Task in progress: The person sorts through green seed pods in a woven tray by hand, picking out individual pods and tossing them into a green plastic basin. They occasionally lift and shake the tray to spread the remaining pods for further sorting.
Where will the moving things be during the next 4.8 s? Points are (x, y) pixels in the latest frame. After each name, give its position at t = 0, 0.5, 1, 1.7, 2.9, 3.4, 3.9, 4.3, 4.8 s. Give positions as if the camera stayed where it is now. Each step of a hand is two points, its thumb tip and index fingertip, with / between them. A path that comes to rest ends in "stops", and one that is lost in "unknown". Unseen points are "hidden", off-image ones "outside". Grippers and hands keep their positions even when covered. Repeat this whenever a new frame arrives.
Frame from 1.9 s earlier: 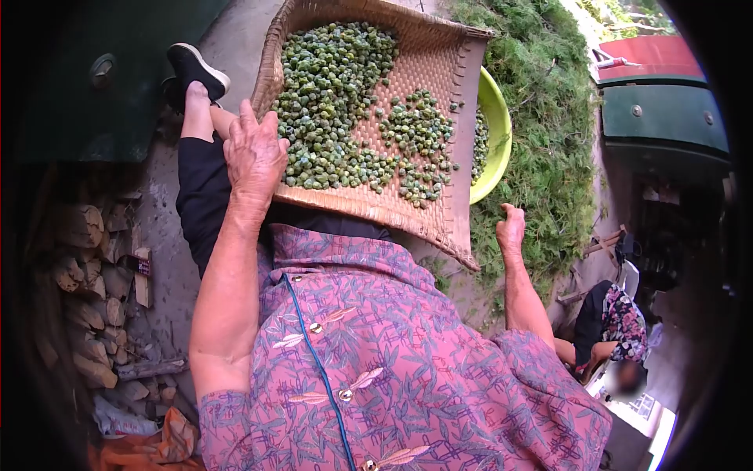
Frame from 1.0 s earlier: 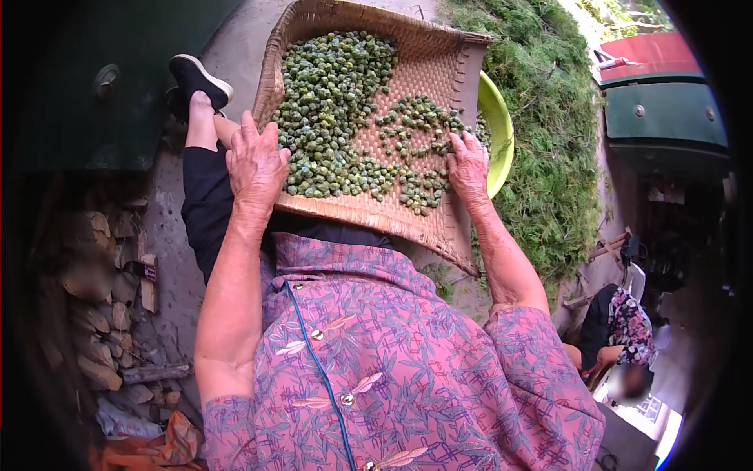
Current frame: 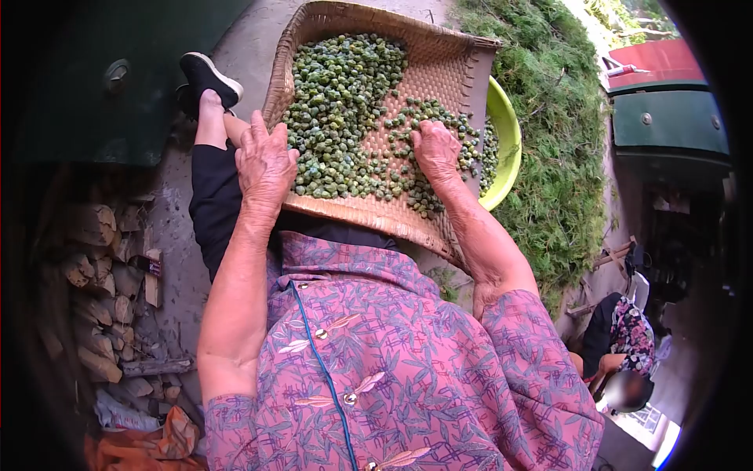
left hand: (291, 154)/(279, 126) (292, 155)/(281, 126) (346, 173)/(339, 155) (370, 199)/(376, 183) (320, 164)/(317, 153) (322, 166)/(317, 156) (324, 167)/(316, 162) stops
right hand: (414, 134)/(422, 130) (423, 138)/(421, 129) (349, 165)/(344, 158) (478, 188)/(476, 185) (427, 161)/(425, 152) (394, 176)/(395, 163) (392, 167)/(389, 162) stops

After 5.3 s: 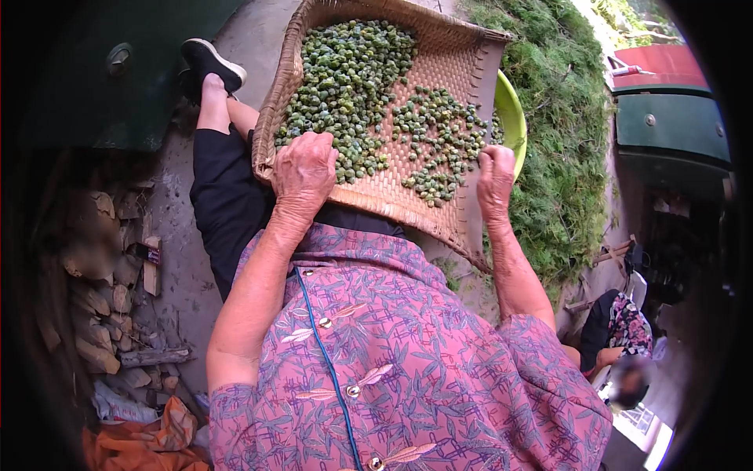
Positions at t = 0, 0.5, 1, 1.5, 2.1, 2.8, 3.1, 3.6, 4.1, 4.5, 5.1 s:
small bunch of green seed pods: (439, 139) (439, 139) (442, 131) (442, 130) (440, 139) (444, 132) (440, 131) (447, 126) (440, 130) (453, 129) (443, 142)
right hand: (481, 155)/(484, 154) (485, 168)/(486, 164) (385, 145)/(388, 141) (420, 137)/(424, 138) (496, 184)/(499, 176) (437, 176)/(438, 163) (473, 148)/(476, 135) (387, 132)/(388, 118) (468, 115)/(471, 109) (412, 93)/(418, 81) (486, 126)/(492, 117)

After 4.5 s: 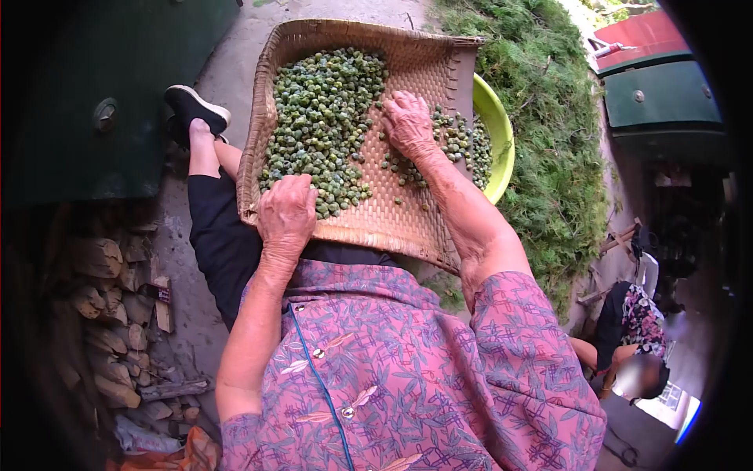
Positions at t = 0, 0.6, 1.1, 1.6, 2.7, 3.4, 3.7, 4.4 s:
small bunch of green seed pods: (435, 145) (427, 159) (439, 157) (441, 162) (443, 174) (445, 175) (438, 172) (432, 172)
right hand: (386, 116)/(391, 103) (466, 137)/(472, 127) (376, 166)/(380, 150) (455, 137)/(460, 128) (461, 154)/(465, 149) (456, 154)/(458, 150) (442, 164)/(447, 155) (452, 174)/(456, 165)

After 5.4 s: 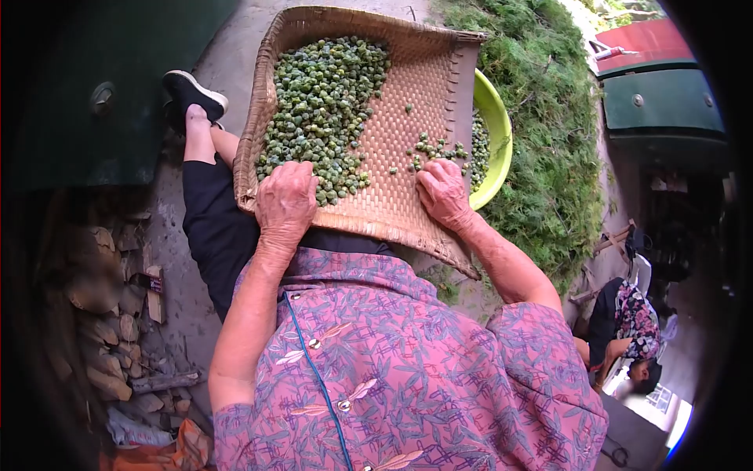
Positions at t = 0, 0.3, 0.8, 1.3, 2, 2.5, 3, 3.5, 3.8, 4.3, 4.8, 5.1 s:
small bunch of green seed pods: (435, 155) (434, 148) (449, 141) (446, 148) (443, 156) (443, 157) (442, 153) (437, 162) (435, 160) (431, 162) (423, 163) (422, 162)
right hand: (420, 189)/(420, 175) (460, 142)/(460, 130) (394, 122)/(395, 113) (465, 135)/(468, 128) (466, 142)/(470, 137) (420, 175)/(426, 161) (451, 143)/(456, 133) (471, 152)/(473, 144) (449, 146)/(451, 138) (455, 172)/(456, 166) (473, 158)/(473, 148) (424, 166)/(423, 156)

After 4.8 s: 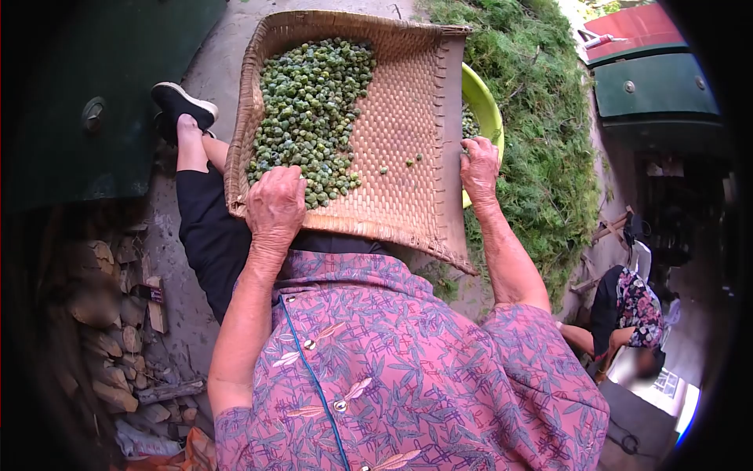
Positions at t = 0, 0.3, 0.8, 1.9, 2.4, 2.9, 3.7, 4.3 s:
handful of green seed pods: hidden hidden hidden hidden hidden (354, 82) (364, 86) (385, 130)
left hand: (302, 182)/(295, 177) (301, 182)/(296, 174) (300, 182)/(295, 173) (301, 182)/(295, 173) (301, 183)/(295, 176) (288, 177)/(286, 165) (299, 177)/(292, 170) (298, 182)/(293, 168)
right hand: (463, 153)/(462, 143) (414, 163)/(413, 153) (453, 169)/(445, 156) (409, 168)/(409, 162) (462, 148)/(459, 142) (378, 72)/(375, 64) (344, 63)/(345, 62) (400, 185)/(387, 174)

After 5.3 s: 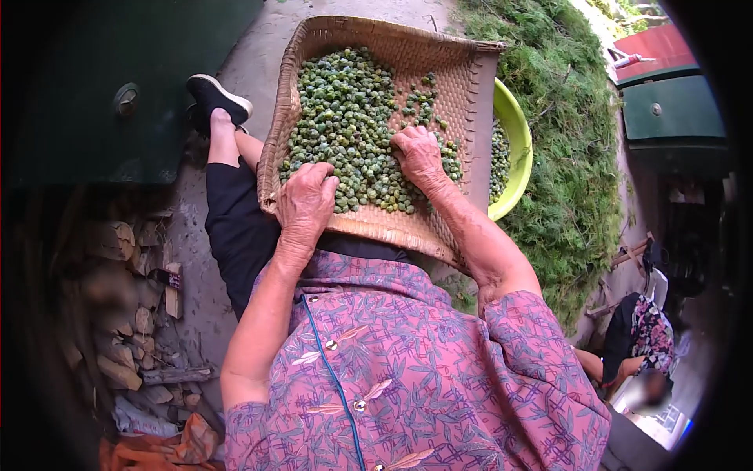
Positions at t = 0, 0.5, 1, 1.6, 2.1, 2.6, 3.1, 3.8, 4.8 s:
single green seed pod: hidden (395, 142) (368, 179) hidden hidden hidden hidden hidden hidden
left hand: (333, 179)/(329, 169) (345, 173)/(343, 160) (366, 186)/(364, 172) (367, 197)/(363, 191) (363, 176)/(355, 163) (367, 189)/(364, 187) (364, 195)/(362, 181) (362, 193)/(362, 183) (369, 194)/(363, 178)
right hand: (398, 151)/(395, 144) (398, 150)/(397, 140) (376, 177)/(370, 175) (398, 142)/(401, 137) (375, 173)/(380, 163) (382, 185)/(384, 183) (380, 142)/(381, 136) (431, 125)/(435, 114) (399, 178)/(403, 176)

